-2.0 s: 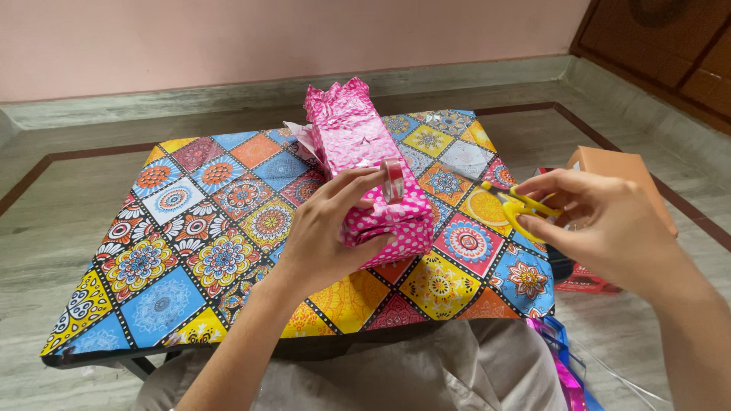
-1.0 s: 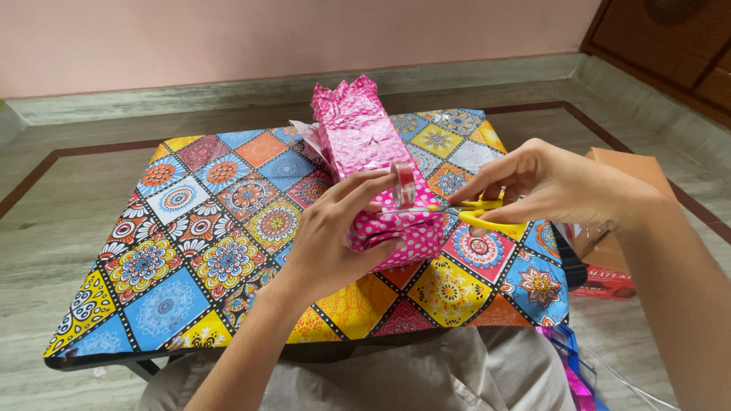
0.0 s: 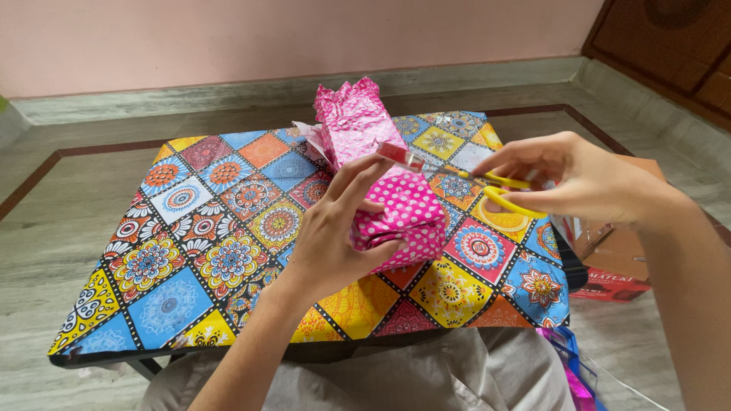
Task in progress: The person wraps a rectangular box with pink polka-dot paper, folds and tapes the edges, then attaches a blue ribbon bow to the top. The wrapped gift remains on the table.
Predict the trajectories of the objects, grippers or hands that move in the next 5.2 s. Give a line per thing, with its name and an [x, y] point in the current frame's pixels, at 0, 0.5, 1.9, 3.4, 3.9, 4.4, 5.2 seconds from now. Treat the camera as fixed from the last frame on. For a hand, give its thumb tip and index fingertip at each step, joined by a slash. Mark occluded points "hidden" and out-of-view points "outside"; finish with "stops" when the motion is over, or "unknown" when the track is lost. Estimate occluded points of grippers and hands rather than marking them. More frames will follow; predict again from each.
yellow-handled scissors: [485, 185] [519, 239] [530, 238] stops
roll of clear tape with red core: [393, 154] [393, 152] [390, 153] [379, 313] [372, 314] [367, 310] [403, 335]
left hand: [399, 247]/[386, 165] [402, 248]/[385, 162] [398, 244]/[383, 162] [378, 338]/[372, 324] [372, 328]/[372, 314] [380, 327]/[368, 302] [386, 329]/[393, 310]
right hand: [501, 200]/[483, 181] [511, 225]/[523, 215] [398, 209]/[416, 203] [420, 318]/[414, 292] [392, 329]/[391, 308] [392, 305]/[396, 296] [454, 329]/[433, 293]

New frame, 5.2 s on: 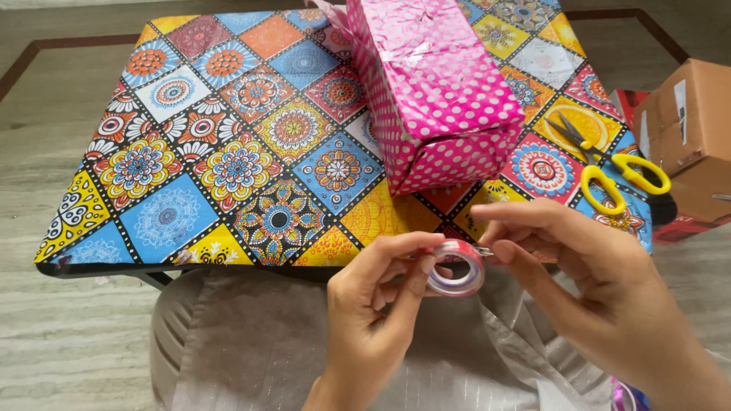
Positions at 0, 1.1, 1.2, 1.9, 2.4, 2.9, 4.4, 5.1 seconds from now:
box wrapped in pink polka-dot paper: [431, 85] [431, 85] [431, 85] [431, 85] [431, 85] [431, 85] [358, 99] [350, 92]
roll of clear tape with red core: [453, 268] [558, 309] [578, 302] [571, 268] [565, 270] stops
left hand: [428, 261]/[438, 238] [535, 295]/[543, 289] [558, 293]/[560, 293] [555, 265]/[566, 264] [543, 271]/[553, 282] [409, 190]/[393, 164] [216, 156]/[172, 64] [362, 158]/[315, 117]
right hand: [513, 264]/[491, 220] [576, 279]/[559, 257] [589, 274]/[570, 248] [594, 229]/[588, 206] [589, 195]/[592, 181] [552, 134]/[545, 97] [481, 128]/[602, 36] [472, 173]/[484, 155]

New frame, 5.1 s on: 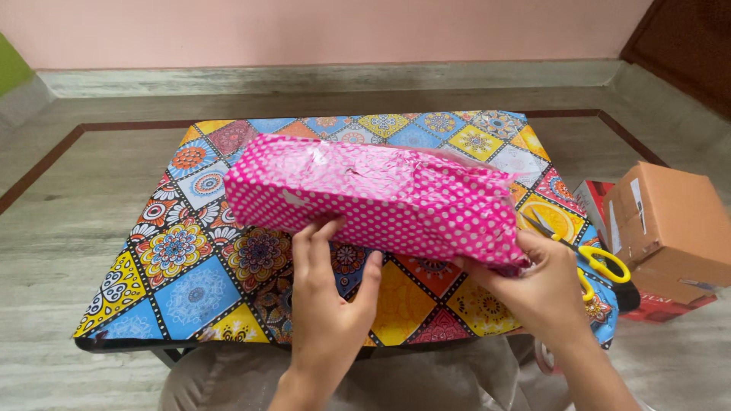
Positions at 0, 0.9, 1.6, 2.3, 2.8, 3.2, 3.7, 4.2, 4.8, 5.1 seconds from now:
box wrapped in pink polka-dot paper: [363, 196] [369, 188] [366, 184] [365, 182] [365, 181] [363, 183] [375, 185] [378, 185] [392, 184] [392, 188]
left hand: [374, 256]/[338, 222] [329, 185]/[326, 168] [389, 186]/[380, 160] [399, 182]/[379, 171] [395, 191]/[375, 172] [381, 195]/[376, 171] [376, 180]/[376, 153] [314, 203]/[340, 189] [388, 296]/[349, 204] [364, 305]/[331, 271]
right hand: [463, 264]/[473, 248] [340, 349]/[350, 296] [433, 209]/[426, 209] [405, 243]/[406, 228] [407, 257]/[405, 244] [462, 236]/[456, 224] [506, 257]/[497, 247] [409, 237]/[422, 198] [396, 288]/[443, 215] [450, 295]/[470, 238]

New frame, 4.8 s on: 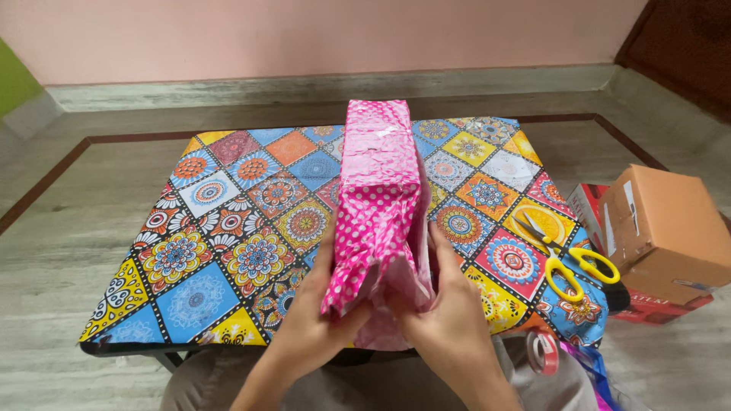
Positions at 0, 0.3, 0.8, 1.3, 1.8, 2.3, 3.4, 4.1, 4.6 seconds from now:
box wrapped in pink polka-dot paper: [380, 188] [382, 192] [388, 191] [388, 187] [391, 189] [389, 201] [398, 186] [397, 182] [396, 179]
left hand: [374, 299]/[336, 208] [350, 308]/[314, 273] [432, 303]/[426, 265] [443, 288]/[434, 261] [435, 294]/[428, 268] [421, 349]/[400, 283] [390, 223]/[366, 200] [383, 236]/[357, 211] [379, 243]/[361, 213]
right hand: [382, 290]/[430, 219] [437, 298]/[457, 241] [419, 281]/[470, 224] [433, 280]/[457, 233] [439, 298]/[462, 246] [444, 300]/[443, 245] [411, 221]/[450, 203] [418, 243]/[449, 222] [411, 249]/[422, 230]

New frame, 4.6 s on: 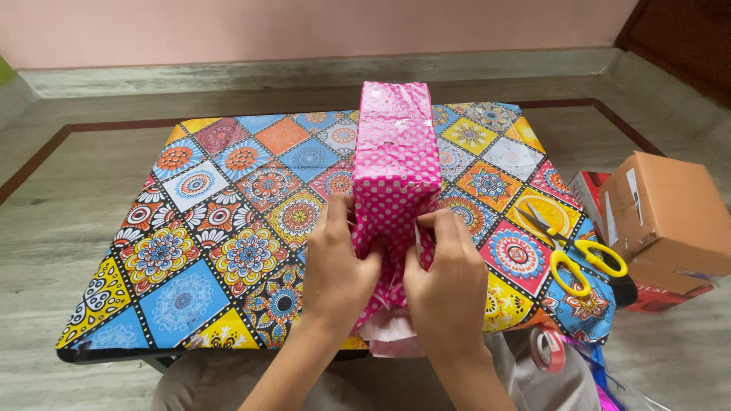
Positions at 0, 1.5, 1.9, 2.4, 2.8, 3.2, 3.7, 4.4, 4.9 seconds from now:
left hand: [379, 237]/[360, 205] [394, 261]/[391, 210] [352, 283]/[385, 218] [384, 315]/[399, 224] [380, 294]/[395, 230] [381, 274]/[390, 227] [387, 266]/[385, 251] [374, 269]/[388, 253] [394, 273]/[386, 263]
right hand: [413, 244]/[424, 223] [408, 239]/[405, 211] [448, 253]/[417, 223] [443, 288]/[408, 234] [429, 296]/[409, 235] [429, 270]/[406, 240] [425, 253]/[417, 241] [442, 272]/[427, 254] [428, 248]/[420, 246]

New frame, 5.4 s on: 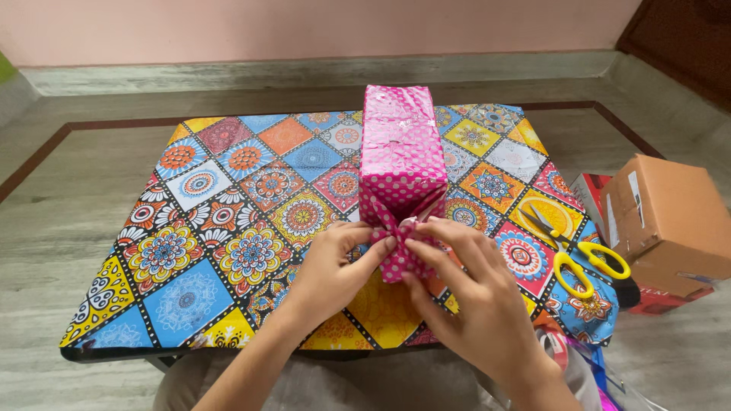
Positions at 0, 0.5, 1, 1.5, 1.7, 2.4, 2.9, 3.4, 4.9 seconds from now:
left hand: [390, 247]/[390, 243] [364, 211]/[353, 214] [404, 260]/[392, 212] [397, 263]/[387, 224] [398, 260]/[386, 224] [398, 255]/[388, 221] [398, 234]/[386, 212] [399, 218]/[386, 202] [392, 207]/[394, 180]
right hand: [411, 278]/[410, 238] [409, 265]/[404, 229] [419, 273]/[410, 230] [430, 215]/[437, 201] [429, 217]/[445, 213] [433, 227]/[431, 161] [432, 220]/[432, 176] [416, 243]/[425, 199] [405, 246]/[403, 145]

